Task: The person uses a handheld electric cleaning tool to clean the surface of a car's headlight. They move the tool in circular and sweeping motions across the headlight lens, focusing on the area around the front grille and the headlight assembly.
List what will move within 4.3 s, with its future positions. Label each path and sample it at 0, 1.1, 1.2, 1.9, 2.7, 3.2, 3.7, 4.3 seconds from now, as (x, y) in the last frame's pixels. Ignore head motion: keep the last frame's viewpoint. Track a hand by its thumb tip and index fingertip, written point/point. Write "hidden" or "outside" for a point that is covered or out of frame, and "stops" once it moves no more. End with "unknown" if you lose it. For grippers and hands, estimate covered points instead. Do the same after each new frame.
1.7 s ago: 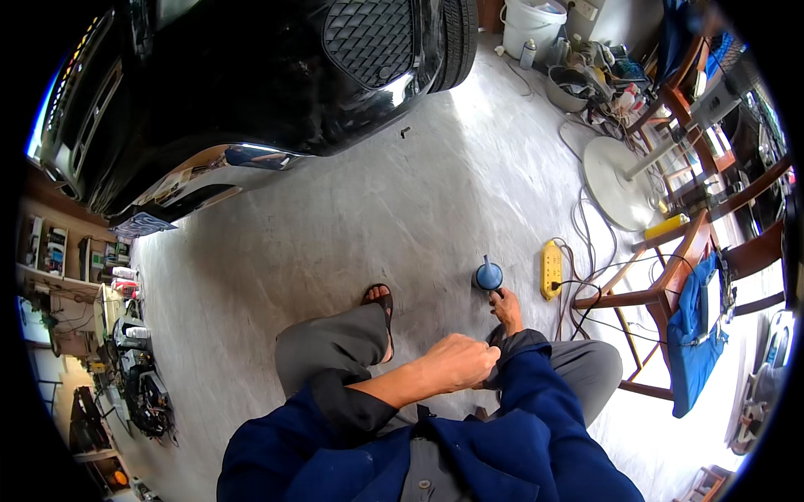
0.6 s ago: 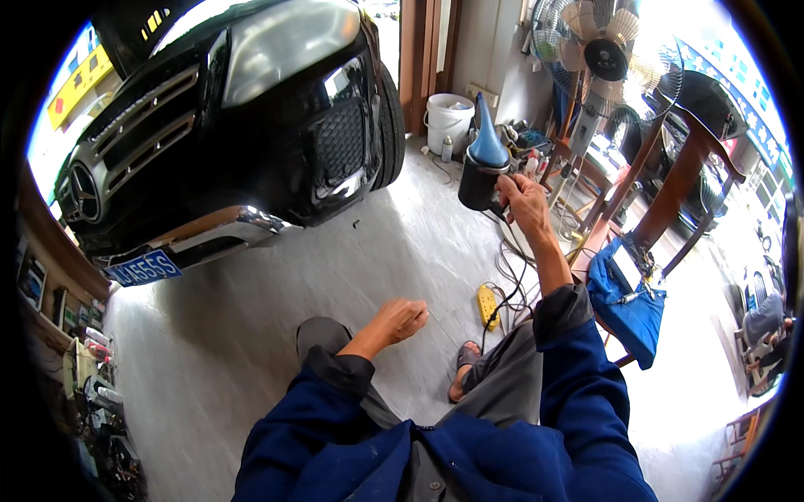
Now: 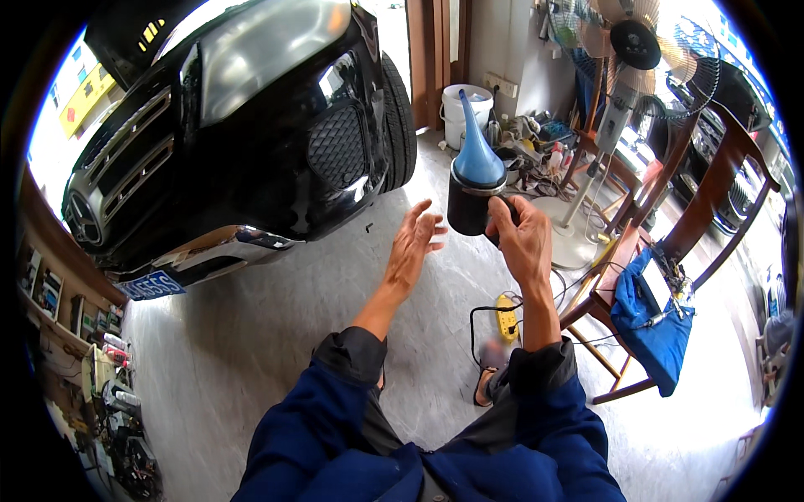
black electric vapor cup with blue funnel spout: (477, 182) (453, 208) (453, 209) (467, 213) (477, 213) (477, 213) (501, 209) (545, 262)
left hand: (427, 216)/(430, 204) (414, 210)/(449, 204) (413, 211)/(448, 204) (427, 214)/(470, 213) (444, 210)/(468, 210) (443, 209)/(467, 214) (440, 208)/(467, 218) (426, 262)/(516, 263)
right hand: (493, 200)/(493, 218) (460, 226)/(461, 245) (460, 226)/(461, 246) (479, 226)/(472, 246) (488, 229)/(483, 247) (486, 228)/(481, 244) (527, 235)/(518, 248) (565, 275)/(552, 293)

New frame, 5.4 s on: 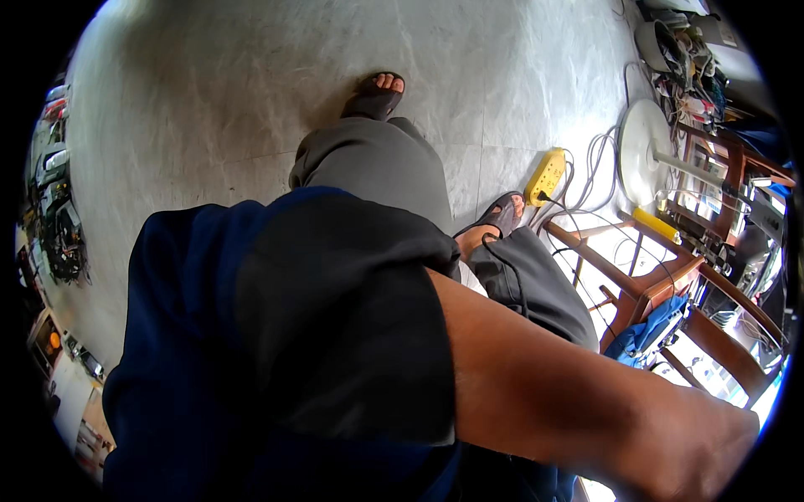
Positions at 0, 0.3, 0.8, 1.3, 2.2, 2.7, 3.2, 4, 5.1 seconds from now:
black electric vapor cup with blue funnel spout: hidden hidden hidden hidden (756, 242) (740, 184) (745, 166) (747, 171) (732, 180)
right hand: (686, 416)/(659, 396) (685, 417)/(656, 394) (684, 408)/(652, 381) (683, 412)/(648, 381) (734, 369)/(686, 329) (735, 260)/(703, 256) (739, 229)/(701, 217) (739, 232)/(701, 217) (727, 230)/(694, 226)

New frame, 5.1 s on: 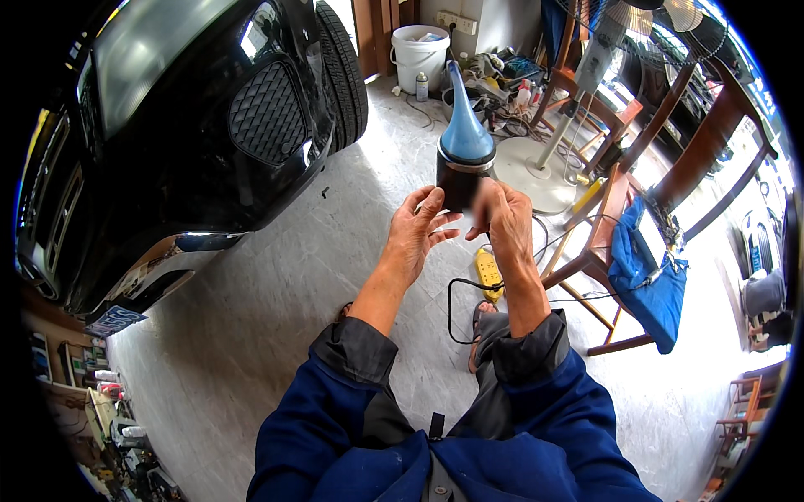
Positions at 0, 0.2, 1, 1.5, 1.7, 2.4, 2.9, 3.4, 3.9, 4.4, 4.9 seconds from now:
black electric vapor cup with blue funnel spout: (466, 157) (466, 158) (438, 158) (437, 156) (433, 164) (387, 185) (367, 181) (321, 150) (240, 153) (162, 158) (151, 177)
left hand: (440, 192)/(436, 190) (441, 192)/(436, 189) (416, 191)/(423, 193) (425, 205)/(424, 204) (428, 239)/(427, 243) (294, 409)/(300, 411) (389, 440)/(392, 444) (367, 448)/(371, 450) (245, 377)/(247, 371) (273, 273)/(274, 268) (259, 239)/(267, 231)
right hand: (488, 178)/(477, 209) (489, 178)/(475, 206) (462, 175)/(454, 206) (467, 176)/(461, 208) (462, 178)/(458, 210) (420, 195)/(420, 230) (400, 202)/(403, 234) (350, 172)/(352, 206) (271, 170)/(277, 206) (173, 170)/(189, 198) (161, 191)/(176, 208)

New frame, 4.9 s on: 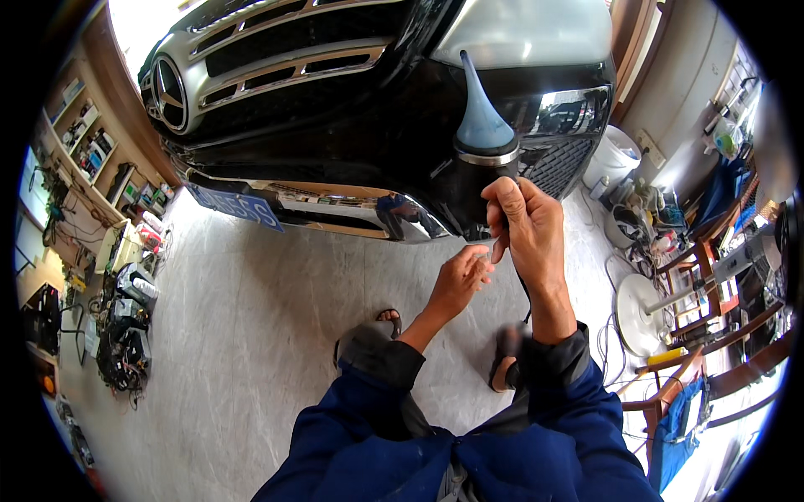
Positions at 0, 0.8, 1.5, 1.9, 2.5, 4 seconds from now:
black electric vapor cup with blue funnel spout: (485, 152) (461, 151) (457, 149) (459, 150) (460, 150) (474, 154)
left hand: (486, 260)/(487, 253) (480, 244)/(480, 237) (478, 249)/(501, 241) (495, 274)/(506, 261) (494, 274)/(509, 260) (506, 279)/(518, 273)
right hand: (499, 180)/(485, 200) (470, 174)/(462, 196) (465, 175)/(456, 196) (465, 176)/(456, 196) (466, 175)/(456, 196) (480, 177)/(470, 197)

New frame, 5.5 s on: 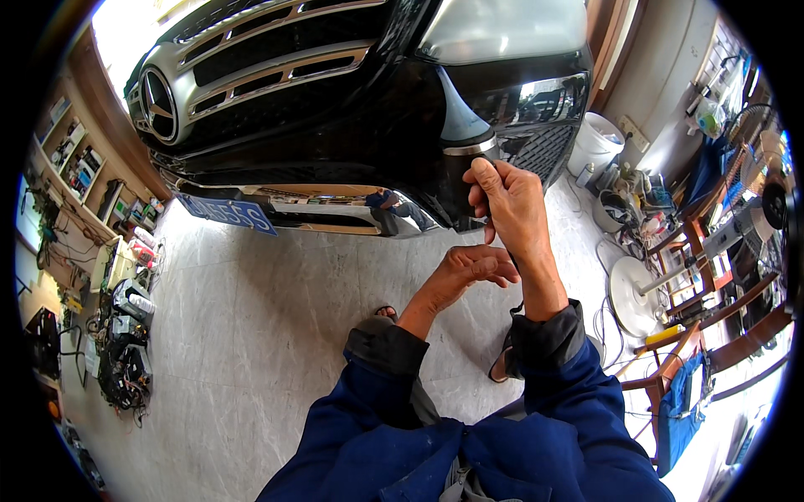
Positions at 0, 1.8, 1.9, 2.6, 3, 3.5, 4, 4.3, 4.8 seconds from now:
black electric vapor cup with blue funnel spout: (467, 142) (495, 138) (495, 138) (514, 132) (527, 130) (541, 128) (560, 123) (568, 121) (582, 117)
right hand: (476, 160)/(467, 182) (501, 154)/(494, 180) (502, 154)/(495, 180) (523, 148)/(515, 173) (537, 146)/(526, 169) (551, 141)/(540, 162) (569, 134)/(557, 153) (578, 129)/(565, 149) (592, 125)/(580, 143)

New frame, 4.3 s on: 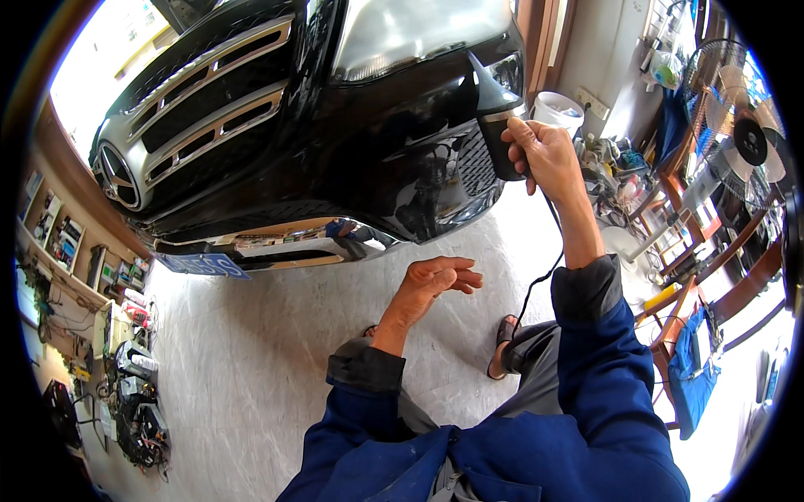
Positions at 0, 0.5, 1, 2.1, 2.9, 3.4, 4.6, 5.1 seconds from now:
black electric vapor cup with blue funnel spout: (500, 110) (516, 102) (529, 94) (536, 85) (536, 81) (529, 86) (524, 89) (514, 101)
right hand: (511, 116)/(504, 139) (526, 108)/(520, 129) (538, 100)/(531, 120) (548, 87)/(545, 107) (550, 85)/(546, 106) (546, 88)/(541, 111) (543, 94)/(541, 120) (535, 106)/(533, 134)

